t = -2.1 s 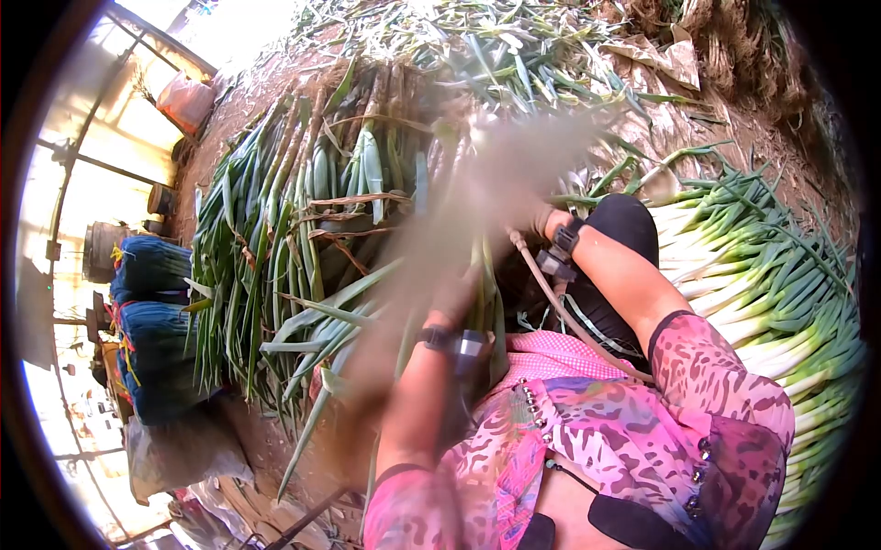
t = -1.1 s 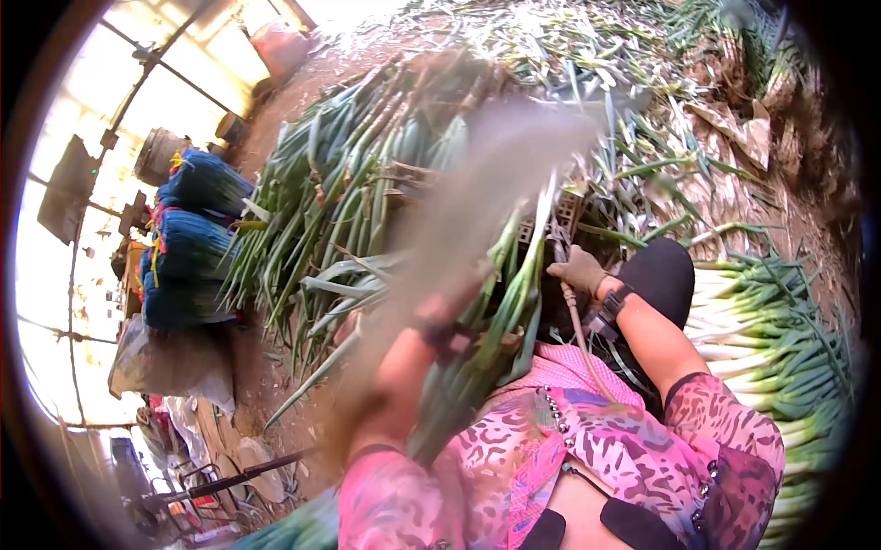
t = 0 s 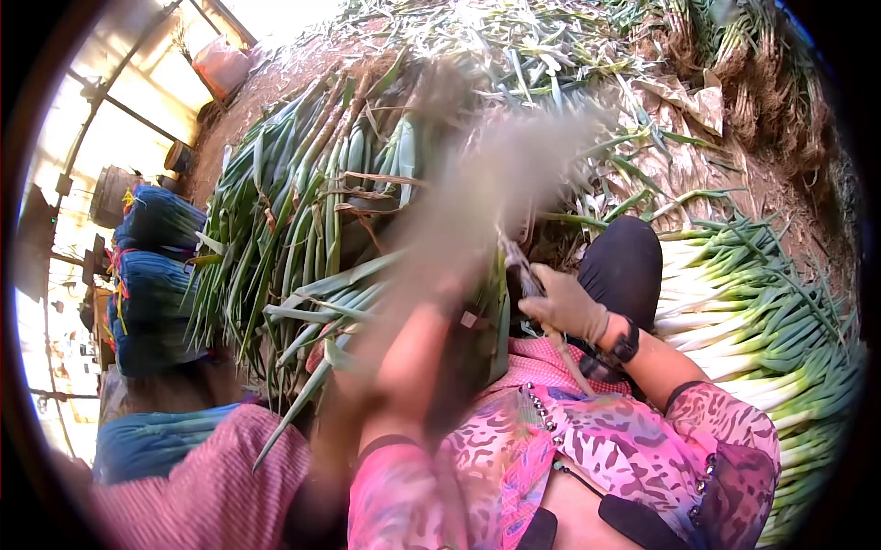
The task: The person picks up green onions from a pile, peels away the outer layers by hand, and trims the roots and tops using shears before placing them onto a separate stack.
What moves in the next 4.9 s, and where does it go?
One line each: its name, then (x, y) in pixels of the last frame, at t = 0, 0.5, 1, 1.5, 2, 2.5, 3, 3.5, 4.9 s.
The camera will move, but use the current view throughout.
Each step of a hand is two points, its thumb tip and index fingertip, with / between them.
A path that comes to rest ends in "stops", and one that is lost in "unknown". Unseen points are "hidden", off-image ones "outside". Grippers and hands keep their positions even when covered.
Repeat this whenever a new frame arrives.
metal air gun with hose: (522, 268) (533, 260) (521, 216) (525, 209) (531, 209) (521, 199) (521, 203) (524, 251) (516, 206)
bunch of green onions: (493, 282) (498, 275) (493, 253) (495, 249) (488, 250) (488, 250) (488, 250) (488, 250) (502, 227)
left hand: (481, 253)/(465, 241) (491, 253)/(470, 244) (495, 270)/(474, 260) (493, 282)/(485, 282) (443, 190)/(433, 169) (438, 202)/(436, 187) (445, 206)/(436, 205) (495, 222)/(486, 225) (507, 245)/(492, 252)
right hand: (526, 303)/(535, 284) (532, 284)/(541, 269) (514, 220)/(522, 215) (521, 205)/(531, 204) (523, 218)/(538, 214) (516, 214)/(528, 209) (518, 218)/(525, 217) (527, 272)/(533, 262) (510, 209)/(508, 198)

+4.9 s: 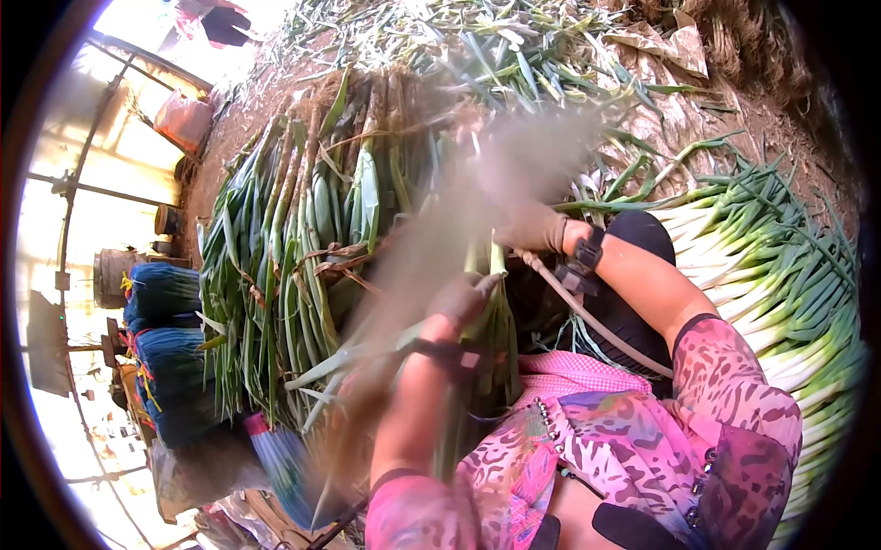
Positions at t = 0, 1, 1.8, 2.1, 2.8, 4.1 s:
metal air gun with hose: (501, 227) (493, 306) (496, 249) hidden hidden hidden
bunch of green onions: (482, 282) (487, 313) (487, 313) (487, 313) (477, 273) hidden
left hand: (497, 281)/(484, 286) (447, 254)/(435, 243) (409, 265)/(410, 260) (425, 271)/(427, 278) (462, 258)/(440, 242) (388, 259)/(402, 219)
right hand: (494, 234)/(491, 218) (506, 339)/(504, 310) (488, 262)/(489, 243) (469, 221)/(477, 218) (488, 236)/(500, 231) (388, 354)/(371, 291)

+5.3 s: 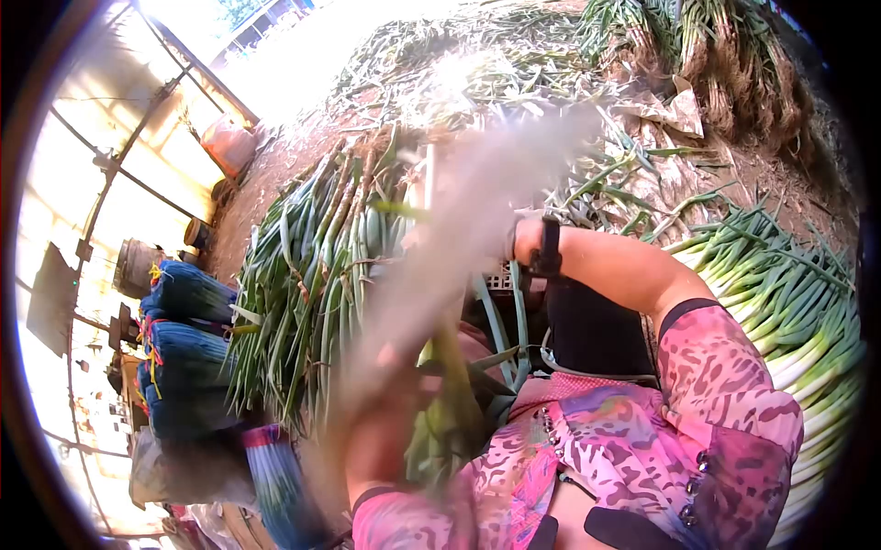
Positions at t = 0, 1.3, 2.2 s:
bunch of green onions: (432, 296) (465, 277) (517, 233)
left hand: (458, 289)/(459, 274) (471, 310)/(463, 297) (494, 298)/(489, 274)
right hand: (446, 214)/(445, 206) (499, 180)/(487, 159) (522, 131)/(523, 131)

